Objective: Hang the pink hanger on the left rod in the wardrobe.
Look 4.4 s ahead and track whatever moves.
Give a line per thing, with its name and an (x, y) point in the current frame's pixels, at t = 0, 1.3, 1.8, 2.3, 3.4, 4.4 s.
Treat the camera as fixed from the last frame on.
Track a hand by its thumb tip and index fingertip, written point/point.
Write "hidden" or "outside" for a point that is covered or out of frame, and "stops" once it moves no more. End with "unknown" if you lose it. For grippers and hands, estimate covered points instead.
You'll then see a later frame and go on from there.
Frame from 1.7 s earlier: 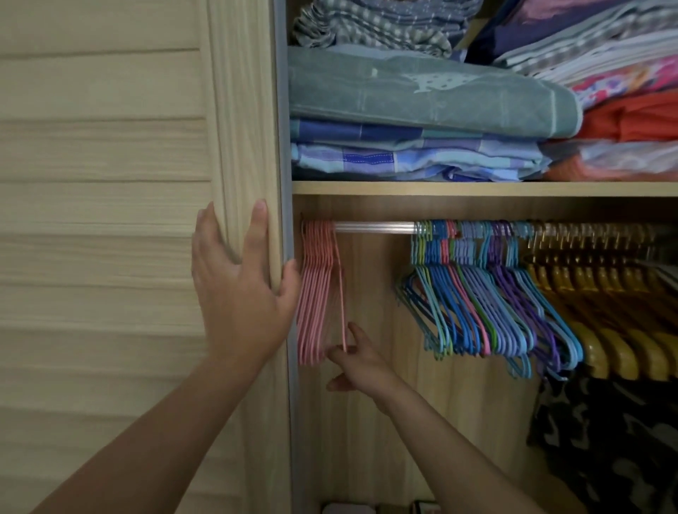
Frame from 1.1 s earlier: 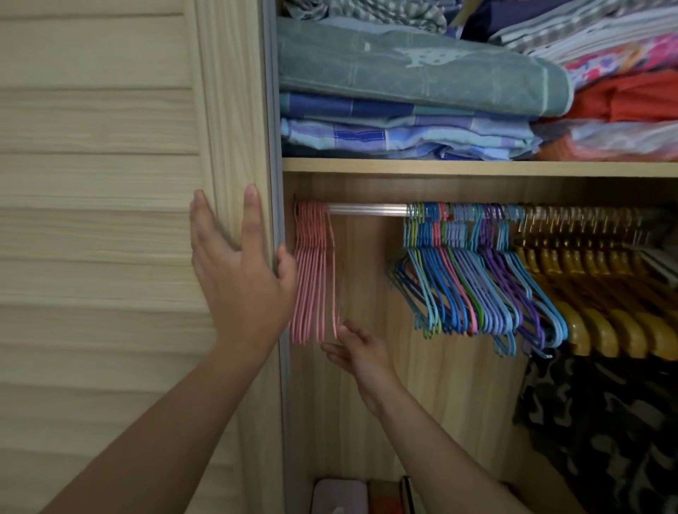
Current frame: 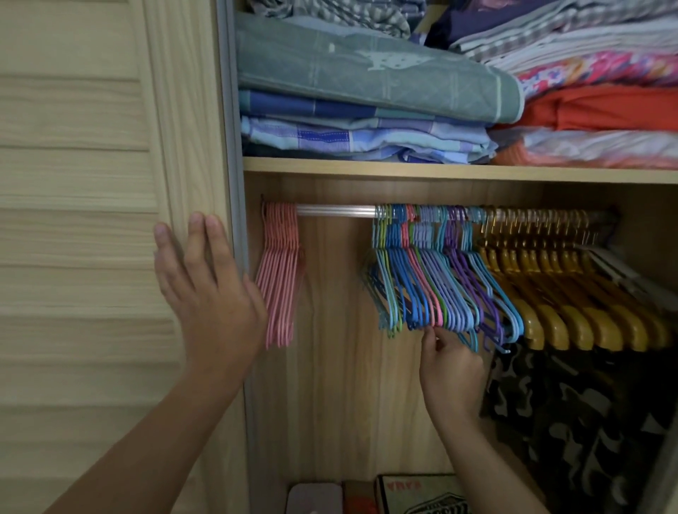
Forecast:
pale pink hanger: (420, 284) (430, 436) outside outside (349, 478) (331, 261)
left hand: (238, 275)/(201, 217) (237, 271)/(200, 217) (262, 390)/(244, 339) outside (388, 489)/(395, 511) (234, 216)/(194, 151)
right hand: (423, 336)/(421, 339) (432, 340)/(438, 340) (436, 435)/(429, 455) (514, 459)/(496, 466) outside (338, 272)/(332, 280)

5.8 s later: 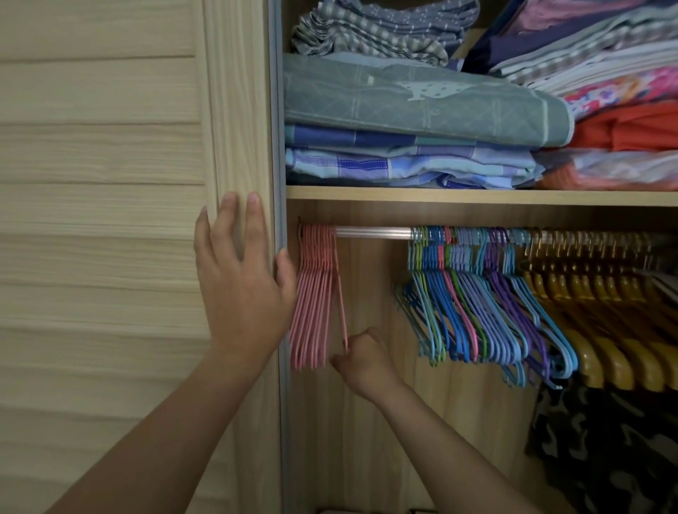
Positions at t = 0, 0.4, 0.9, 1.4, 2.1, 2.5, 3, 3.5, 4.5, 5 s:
bright pink hanger: (456, 297) (456, 297) (452, 296) (450, 283) (461, 442) outside outside outside (377, 325) (355, 290)
left hand: (277, 244)/(243, 194) (300, 283)/(306, 232) (297, 288)/(311, 257) (303, 278)/(309, 266) (313, 283)/(313, 270) outside/(343, 482) outside outside (279, 293)/(256, 250) (279, 258)/(243, 208)
right hand: (331, 355)/(347, 364) (453, 357)/(449, 352) (467, 342)/(485, 361) (469, 298)/(481, 320) (476, 356)/(494, 382) (494, 438)/(500, 481) outside outside (396, 383)/(392, 420) (352, 317)/(354, 333)

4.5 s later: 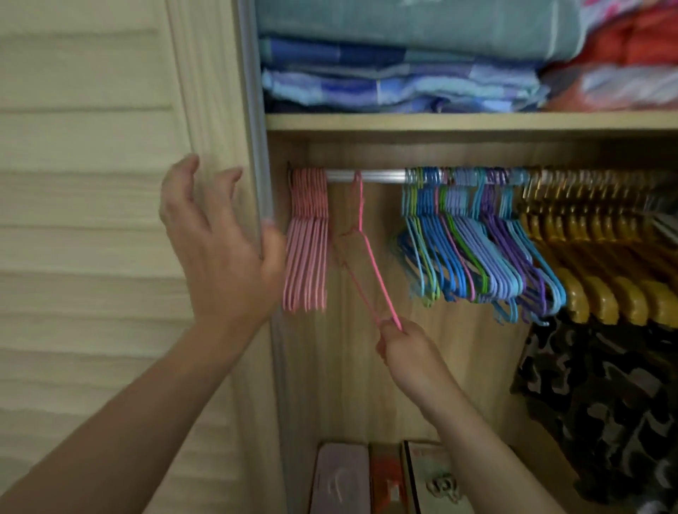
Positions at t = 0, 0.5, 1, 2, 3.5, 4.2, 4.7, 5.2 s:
bright pink hanger: (368, 265) (347, 233) (331, 238) (328, 245) stops
magenta-pink hanger: (453, 244) (453, 244) (453, 244) (452, 239) outside outside (355, 495) (398, 381)
left hand: (260, 222)/(232, 176) (259, 187)/(216, 132) (258, 186)/(215, 131) (296, 226)/(292, 219) outside outside outside (320, 372)/(337, 364)
right hand: (384, 314)/(379, 347) (341, 256)/(345, 273) (316, 265)/(329, 269) (465, 296)/(462, 301) (495, 456)/(495, 485) outside outside (419, 431)/(398, 470)

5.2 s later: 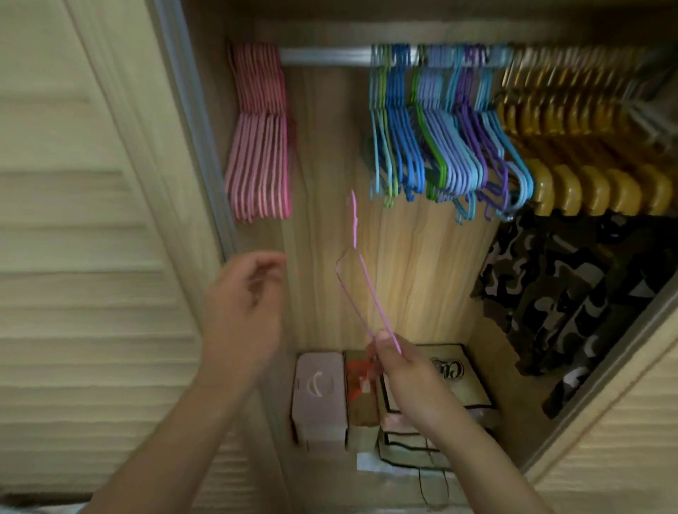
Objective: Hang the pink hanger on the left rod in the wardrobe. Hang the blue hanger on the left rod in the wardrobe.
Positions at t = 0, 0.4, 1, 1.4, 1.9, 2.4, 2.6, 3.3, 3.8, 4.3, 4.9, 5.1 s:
magenta-pink hanger: (362, 281) (332, 111) (292, 132) (294, 138) (290, 147) stops
light blue hanger: (376, 138) (376, 138) (376, 138) (376, 138) (376, 138) (376, 138) (371, 126) (362, 128) (326, 401) (365, 424) (337, 368) (344, 325)
left hand: (277, 273)/(294, 262) (174, 54)/outside (180, 66)/outside (179, 61)/outside (178, 58)/outside (177, 55)/outside (176, 57)/outside (176, 61)/outside (291, 361)/(308, 337) (294, 459)/(301, 473) (357, 383)/(362, 395) (370, 352)/(379, 363)
right hand: (382, 323)/(362, 360) (325, 141)/(312, 170) (270, 145)/(277, 150) (282, 180)/(302, 173) (330, 237)/(319, 234) (389, 197)/(386, 171) (404, 191)/(387, 169) (363, 93)/(355, 83) (373, 356)/(360, 363) (453, 351)/(436, 351) (383, 397)/(372, 396) (364, 400)/(355, 387)

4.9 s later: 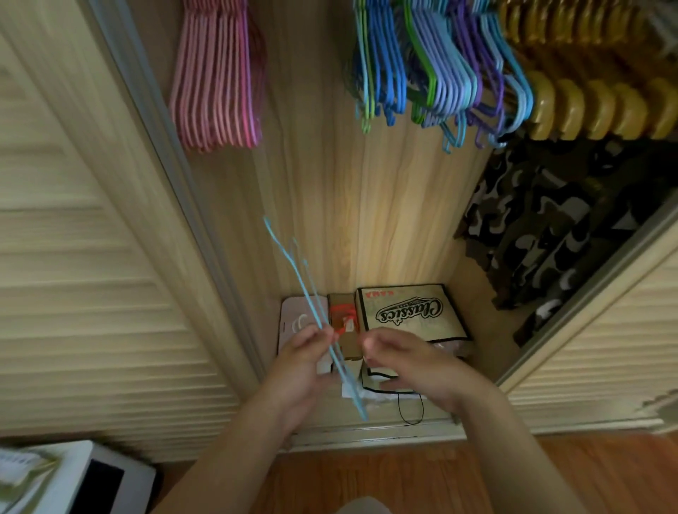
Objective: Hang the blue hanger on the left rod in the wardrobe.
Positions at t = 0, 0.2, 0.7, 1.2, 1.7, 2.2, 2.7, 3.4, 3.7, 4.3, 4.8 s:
light blue hanger: (315, 313) (321, 269) (340, 195) (297, 11) (272, 36) (256, 46) (255, 61) stops
light blue hanger: (366, 58) (366, 58) (366, 58) (366, 58) (366, 58) (366, 58) (363, 50) (328, 114) (323, 310) (335, 334) (332, 338)
left hand: (335, 327)/(341, 338) (349, 295)/(358, 306) (230, 195)/(248, 173) outside outside outside outside outside (147, 143)/(138, 94) (295, 358)/(297, 386) (266, 353)/(273, 367)
right hand: (361, 339)/(350, 338) (342, 343)/(332, 330) (364, 262)/(349, 278) (299, 58)/(297, 99) (275, 79)/(276, 92) (246, 76)/(260, 96) (379, 97)/(375, 83) (319, 70)/(312, 65) (358, 245)/(339, 250) (440, 260)/(422, 256) (460, 260)/(444, 256)

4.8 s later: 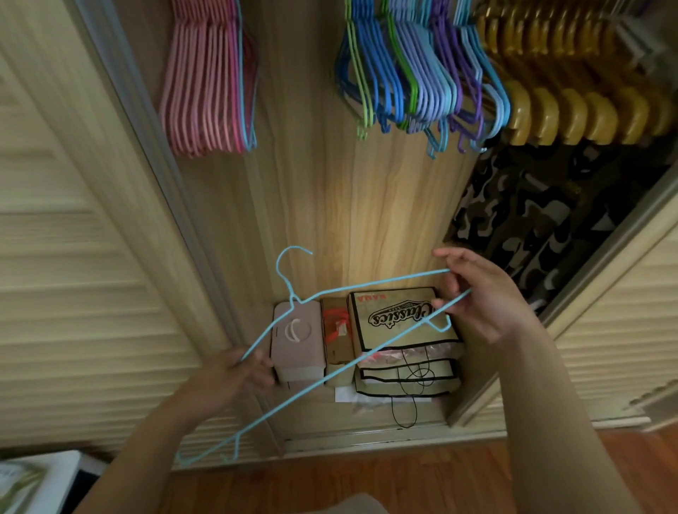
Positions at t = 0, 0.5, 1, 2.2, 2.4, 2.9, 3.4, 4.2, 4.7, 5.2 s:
light blue hanger: (323, 339) (299, 342) (324, 276) (223, 39) (213, 36) (221, 41) (246, 44) (236, 43) stops
sky blue hanger: hidden hidden hidden hidden hidden hidden hidden (435, 36) (433, 33) (438, 5)
left hand: (257, 354)/(264, 368) (303, 320)/(316, 324) (345, 282)/(349, 286) outside outside outside (96, 12)/outside (175, 99)/(188, 74) (155, 26)/(149, 18) (155, 30)/(148, 28)
right hand: (444, 260)/(429, 256) (352, 335)/(347, 355) (324, 342)/(324, 349) (222, 90)/(240, 87) (201, 101)/(229, 97) (241, 111)/(232, 129) (255, 125)/(267, 157) (463, 125)/(457, 125) (446, 76)/(453, 72) (468, 14)/(460, 27)

